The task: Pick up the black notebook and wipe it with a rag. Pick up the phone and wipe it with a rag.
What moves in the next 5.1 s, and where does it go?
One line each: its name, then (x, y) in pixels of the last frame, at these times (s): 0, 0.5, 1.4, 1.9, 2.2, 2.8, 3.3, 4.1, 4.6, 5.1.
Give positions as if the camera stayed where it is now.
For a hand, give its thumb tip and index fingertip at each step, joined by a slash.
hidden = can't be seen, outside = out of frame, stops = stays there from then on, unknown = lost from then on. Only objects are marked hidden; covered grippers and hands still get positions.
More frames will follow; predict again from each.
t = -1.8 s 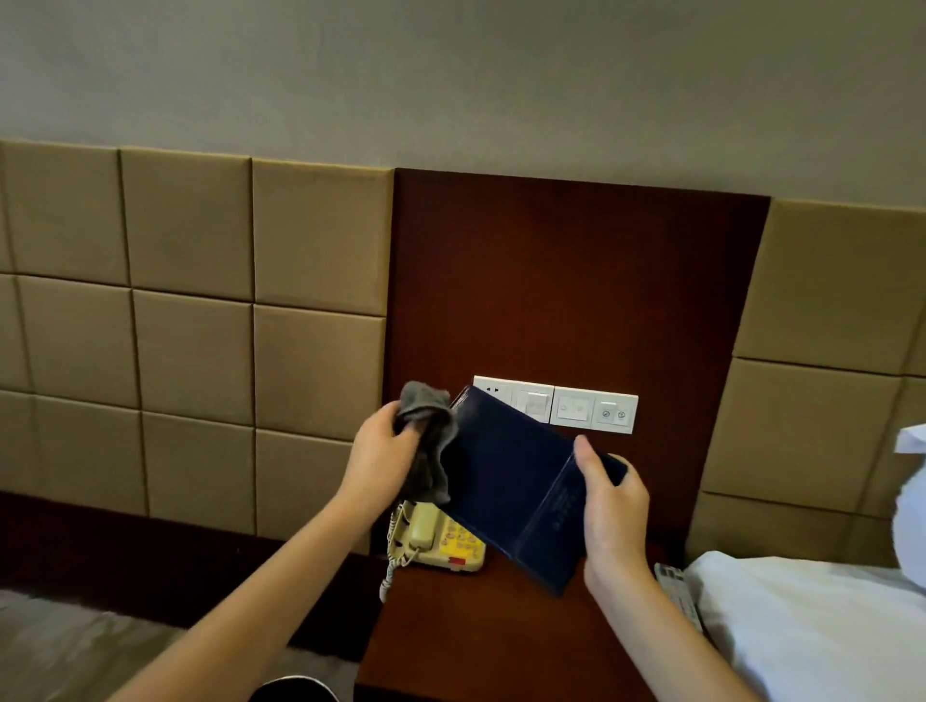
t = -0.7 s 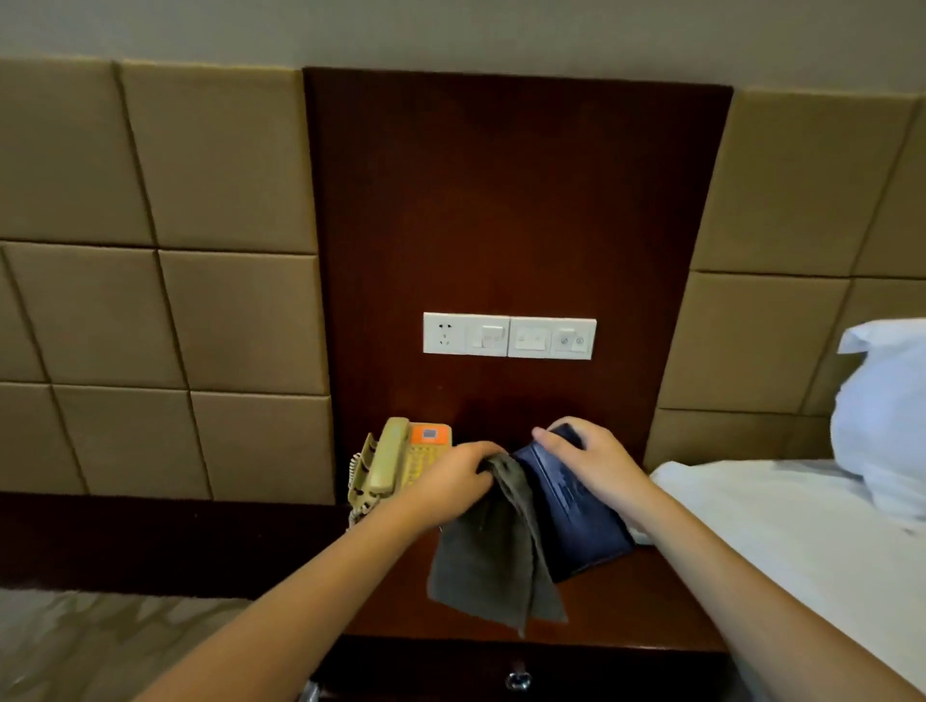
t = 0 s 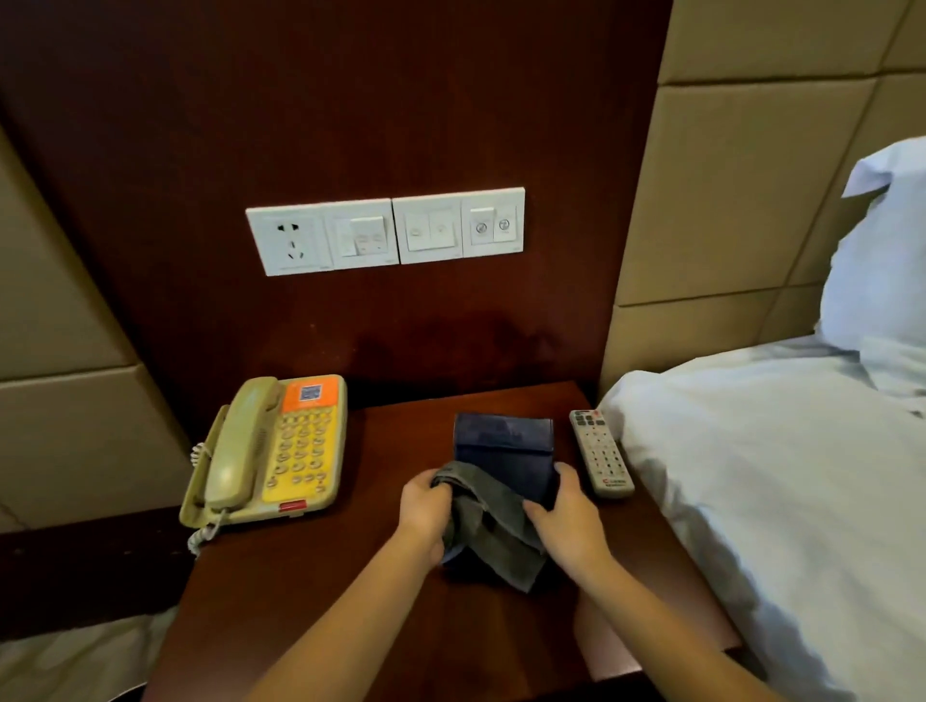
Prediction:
gray rag: (489, 521) (486, 476) (498, 413) (541, 403) (457, 417) (245, 436) (283, 380) (243, 433) (265, 395) (356, 477)
left hand: (444, 488)/(462, 476) (465, 435)/(462, 434) (488, 475)/(451, 415) (490, 475)/(446, 422) (409, 444)/(378, 392) (214, 501)/(219, 504) (217, 487)/(209, 489) (214, 497)/(205, 498) (212, 495)/(201, 494) (209, 493)/(205, 488)
right hand: (526, 498)/(550, 459) (514, 458)/(527, 437) (470, 435)/(463, 405) (513, 428)/(502, 394) (452, 416)/(445, 389) (230, 475)/(200, 444) (255, 387)/(246, 374) (212, 438)/(202, 425) (227, 404)/(237, 378) (375, 538)/(341, 484)

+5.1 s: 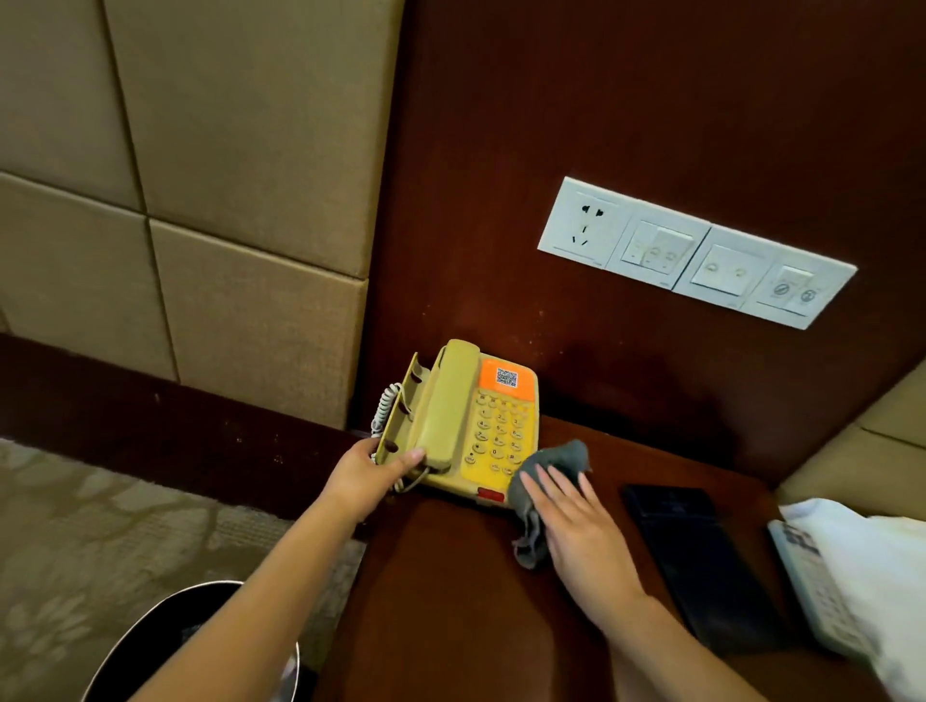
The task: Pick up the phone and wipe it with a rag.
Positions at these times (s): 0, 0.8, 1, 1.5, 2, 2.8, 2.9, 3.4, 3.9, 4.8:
gray rag: (544, 489) (519, 504) (528, 489) (521, 414) (517, 440) (507, 406) (507, 411) (509, 485) (470, 480) (491, 474)
yellow corded telephone: (463, 424) (463, 424) (463, 424) (463, 424) (463, 424) (463, 424) (463, 424) (463, 419) (430, 411) (392, 425)
left hand: (422, 445)/(404, 435) (421, 445)/(391, 437) (421, 446)/(389, 436) (418, 449)/(415, 442) (420, 447)/(416, 444) (422, 448)/(407, 446) (429, 444)/(407, 450) (440, 445)/(426, 451) (403, 419)/(367, 427) (345, 431)/(329, 436)
right hand: (545, 562)/(528, 490) (505, 626)/(489, 530) (515, 542)/(513, 466) (516, 400)/(516, 365) (489, 453)/(490, 407) (492, 385)/(502, 357) (497, 391)/(507, 363) (519, 457)/(526, 417) (481, 449)/(491, 410) (451, 509)/(457, 457)

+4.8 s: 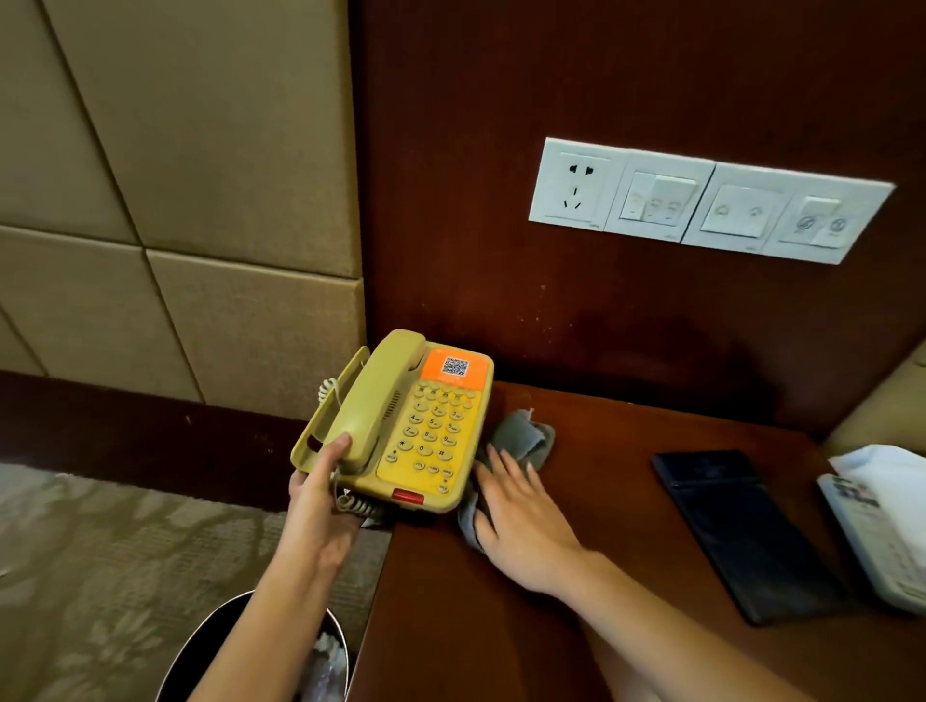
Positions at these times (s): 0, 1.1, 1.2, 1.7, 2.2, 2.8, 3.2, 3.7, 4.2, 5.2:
gray rag: (506, 460) (438, 473) (479, 428) (454, 384) (549, 397) (445, 455) (652, 494) (669, 493) (669, 493) (677, 521)
yellow corded telephone: (402, 421) (360, 391) (351, 391) (335, 398) (340, 410) (348, 399) (409, 404) (436, 415) (487, 413) (490, 411)
left hand: (352, 434)/(342, 439) (303, 415)/(333, 412) (295, 408)/(322, 411) (283, 417)/(303, 418) (293, 427)/(310, 431) (300, 418)/(321, 425) (358, 413)/(370, 414) (395, 412)/(382, 414) (465, 433)/(419, 445) (423, 444)/(398, 434)
right hand: (470, 500)/(472, 446) (423, 532)/(399, 471) (461, 480)/(444, 431) (416, 428)/(413, 395) (533, 412)/(534, 380) (408, 515)/(409, 452) (622, 538)/(598, 480) (483, 434)/(477, 448) (550, 426)/(537, 438) (590, 518)/(616, 467)

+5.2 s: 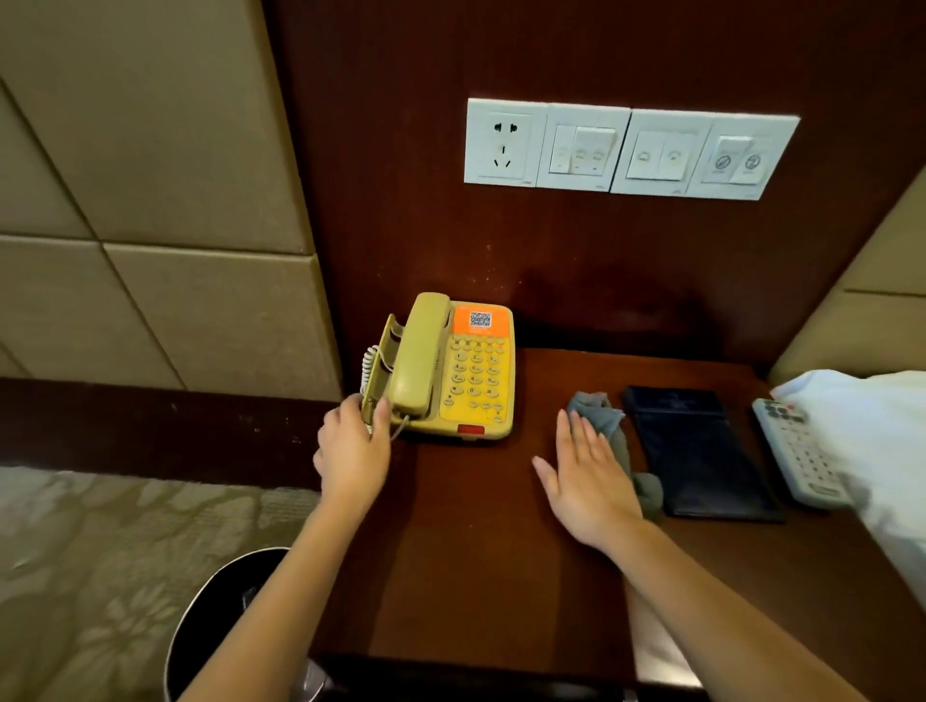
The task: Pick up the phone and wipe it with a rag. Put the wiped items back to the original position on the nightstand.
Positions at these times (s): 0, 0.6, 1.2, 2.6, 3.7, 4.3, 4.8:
black notebook: (694, 452) (694, 452) (694, 452) (694, 452) (694, 452) (678, 462) (735, 406)
gray rag: (608, 446) (522, 546) (675, 520) (551, 621) (592, 399) (591, 370) (685, 473)
left hand: (379, 401)/(359, 396) (524, 517)/(486, 472) (657, 582)/(645, 504) (544, 608)/(517, 526) (588, 399)/(550, 369) (590, 364)/(580, 339) (684, 452)/(684, 408)
right hand: (538, 454)/(563, 408) (577, 524)/(565, 458) (687, 555)/(663, 495) (743, 566)/(716, 518) (703, 432)/(708, 402) (619, 408)/(674, 358) (685, 326)/(724, 323)

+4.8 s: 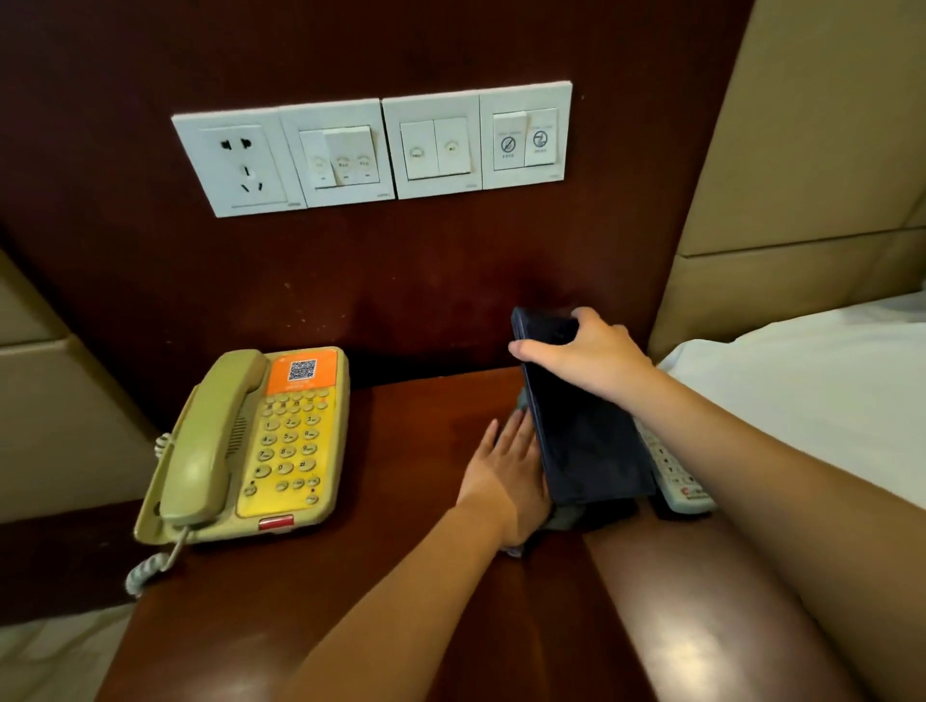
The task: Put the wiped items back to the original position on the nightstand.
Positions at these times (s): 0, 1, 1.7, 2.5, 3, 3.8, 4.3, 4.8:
black notebook: (582, 417) outside (434, 544) (372, 446) (376, 440) stops
gray rag: (547, 507) outside outside (388, 605) (390, 603) (388, 620) (509, 390) (523, 390)
gray remote control: (677, 475) (677, 475) (677, 475) (677, 475) (607, 432) (409, 426) (376, 454) (376, 454)
left hand: (552, 474)/(550, 421) outside/(461, 639) outside/(376, 623) (368, 658)/(399, 578) (377, 679)/(407, 607) (368, 547)/(388, 532) (417, 445)/(412, 408) (417, 475)/(398, 413)
right hand: (503, 340)/(565, 320) (493, 487)/(598, 422) (393, 460)/(482, 400) (426, 373)/(471, 348) (592, 441)/(622, 432) (444, 432)/(472, 454) (472, 296)/(475, 287) (446, 405)/(445, 392)

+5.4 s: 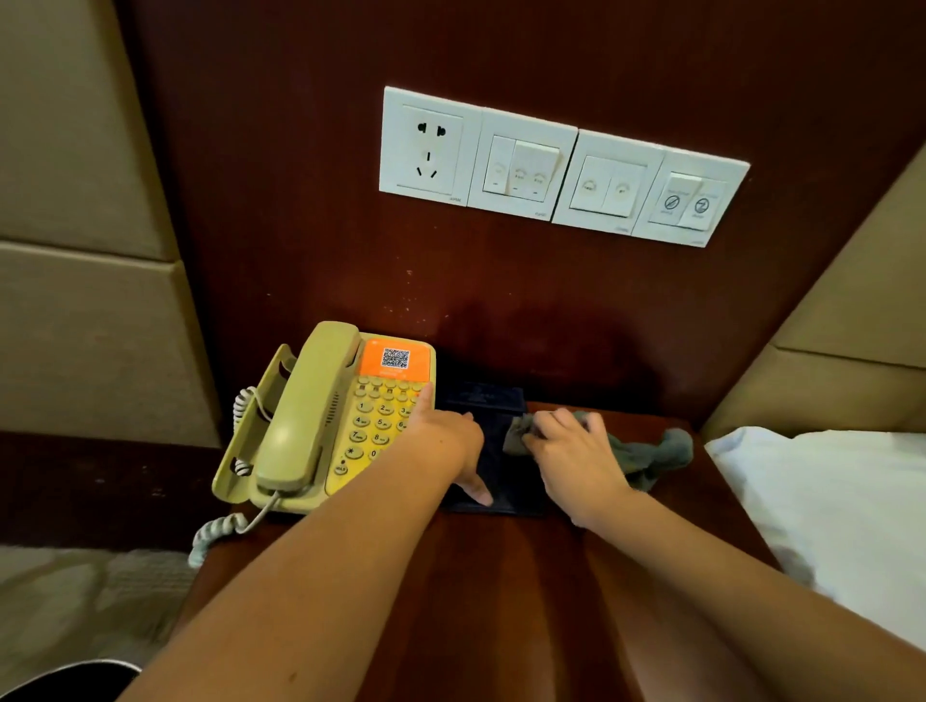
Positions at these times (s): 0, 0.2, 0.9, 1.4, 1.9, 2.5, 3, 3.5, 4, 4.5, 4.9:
gray rag: (615, 452) (617, 443) (532, 432) (530, 421) (525, 410) (618, 437) (608, 464) (609, 452) (583, 478) (565, 475) (568, 480)
left hand: (495, 492)/(475, 419) (493, 492)/(473, 422) (492, 494)/(474, 421) (493, 496)/(473, 419) (492, 493)/(475, 418) (494, 493)/(476, 420) (494, 494)/(472, 415) (495, 492)/(471, 426) (457, 450)/(461, 433) (456, 436)/(463, 434) (512, 440)/(505, 411)
right hand: (546, 475)/(539, 459) (533, 416)/(518, 407) (569, 460)/(556, 456) (549, 430)/(531, 425) (532, 411)/(517, 402) (544, 447)/(526, 434) (557, 544)/(535, 516) (548, 468)/(517, 429) (477, 512)/(450, 458) (446, 505)/(429, 464) (623, 455)/(614, 426)

